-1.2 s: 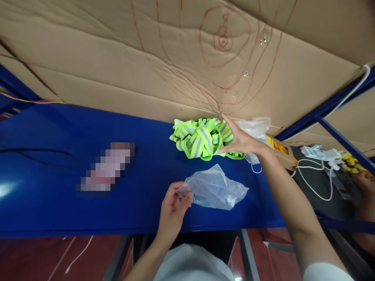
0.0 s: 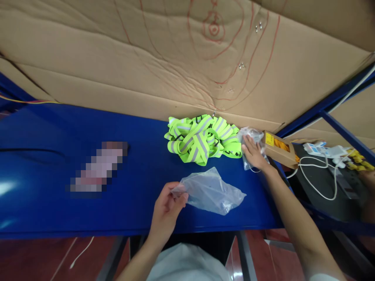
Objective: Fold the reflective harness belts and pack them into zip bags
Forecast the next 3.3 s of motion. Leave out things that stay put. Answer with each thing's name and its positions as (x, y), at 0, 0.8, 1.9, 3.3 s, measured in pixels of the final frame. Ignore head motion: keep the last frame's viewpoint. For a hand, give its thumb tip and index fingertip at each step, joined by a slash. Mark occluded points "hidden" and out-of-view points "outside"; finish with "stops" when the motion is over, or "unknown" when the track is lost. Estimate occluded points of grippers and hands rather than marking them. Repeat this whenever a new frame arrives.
neon reflective harness belt: (196, 141) (196, 141) (200, 142) (189, 212)
clear plastic zip bag: (210, 191) (306, 121) (256, 146) (250, 145)
left hand: (185, 193)/(182, 189) (178, 187)/(174, 188) (201, 155)/(191, 133) (182, 159)/(183, 159)
right hand: (244, 145)/(243, 137) (316, 136)/(327, 121) (242, 136)/(243, 127) (200, 171)/(195, 163)

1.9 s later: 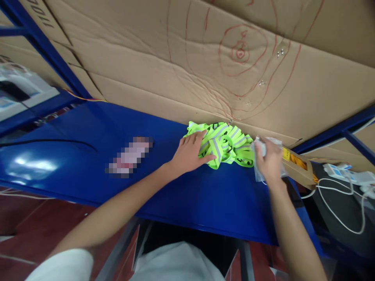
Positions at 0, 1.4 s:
neon reflective harness belt: (214, 146) (197, 210)
left hand: (215, 158)/(208, 136) (197, 159)/(198, 159)
right hand: (255, 146)/(257, 137) (212, 173)/(207, 165)

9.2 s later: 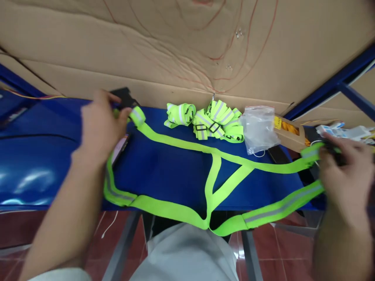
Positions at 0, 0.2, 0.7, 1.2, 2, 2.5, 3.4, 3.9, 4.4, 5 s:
neon reflective harness belt: (214, 183) (223, 184) (213, 178) (211, 180) (200, 178) (200, 169) (196, 168) (190, 174) (193, 162) (194, 164)
left hand: (130, 113)/(117, 99) (167, 123)/(163, 115) (185, 129)/(187, 115) (188, 136)/(185, 118) (183, 136)/(186, 120) (189, 150)/(183, 101) (211, 149)/(214, 132) (209, 153)/(209, 149) (206, 160)/(208, 153) (205, 159)/(213, 154)
right hand: (299, 147)/(306, 134) (241, 145)/(237, 131) (214, 124)/(204, 109) (206, 130)/(199, 112) (192, 146)/(194, 114) (213, 149)/(204, 140) (209, 131)/(202, 135) (195, 143)/(193, 136) (200, 115)/(199, 119) (188, 137)/(202, 140)

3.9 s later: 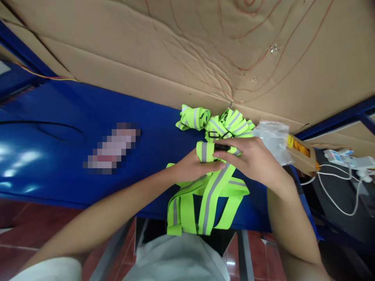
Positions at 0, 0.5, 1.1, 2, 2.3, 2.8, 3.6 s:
neon reflective harness belt: (206, 187) (211, 174) (212, 177) (202, 180) (203, 179) (210, 172) (204, 183)
left hand: (229, 167)/(227, 162) (227, 176)/(227, 167) (227, 175)/(233, 169) (224, 168)/(229, 162) (220, 170)/(224, 169) (226, 162)/(222, 168) (222, 165)/(225, 169)
right hand: (216, 154)/(213, 146) (225, 126)/(222, 129) (209, 146)/(221, 151) (222, 139)/(202, 144) (222, 167)/(204, 143) (232, 146)/(220, 122) (203, 155)/(201, 138)

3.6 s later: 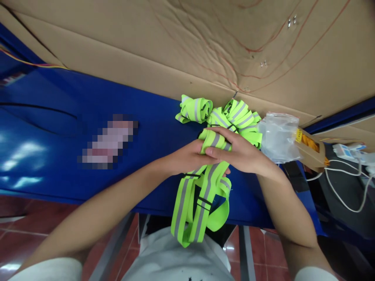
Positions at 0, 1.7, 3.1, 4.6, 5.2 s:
neon reflective harness belt: (205, 181) (224, 162) (229, 137) (222, 163) (224, 156)
left hand: (226, 162)/(229, 166) (234, 179)/(235, 173) (230, 171)/(238, 169) (233, 180)/(227, 180) (230, 172)/(225, 169)

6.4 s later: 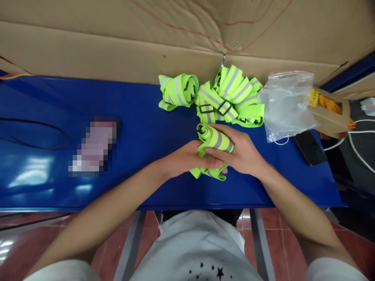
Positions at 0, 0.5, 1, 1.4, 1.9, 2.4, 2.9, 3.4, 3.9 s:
neon reflective harness belt: (213, 150) (219, 146) (215, 144) (223, 128) (214, 138) (219, 131) (205, 124) (206, 127) (223, 162)
clear plastic zip bag: (288, 106) (288, 106) (288, 106) (288, 106) (288, 106) (288, 106) (288, 106) (286, 106) (231, 133)
left hand: (226, 168)/(224, 167) (227, 164)/(216, 162) (216, 151)/(206, 150) (216, 138)/(205, 120) (224, 147)/(211, 124) (217, 137)/(203, 109) (207, 123)/(201, 118) (207, 131)/(204, 116) (224, 170)/(231, 145)
right hand: (206, 151)/(206, 127) (211, 143)/(215, 141) (209, 152)/(216, 129) (214, 142)/(226, 122) (219, 140)/(216, 130) (223, 134)/(216, 122) (279, 98)/(262, 101) (283, 97)/(276, 91) (235, 144)/(228, 128)

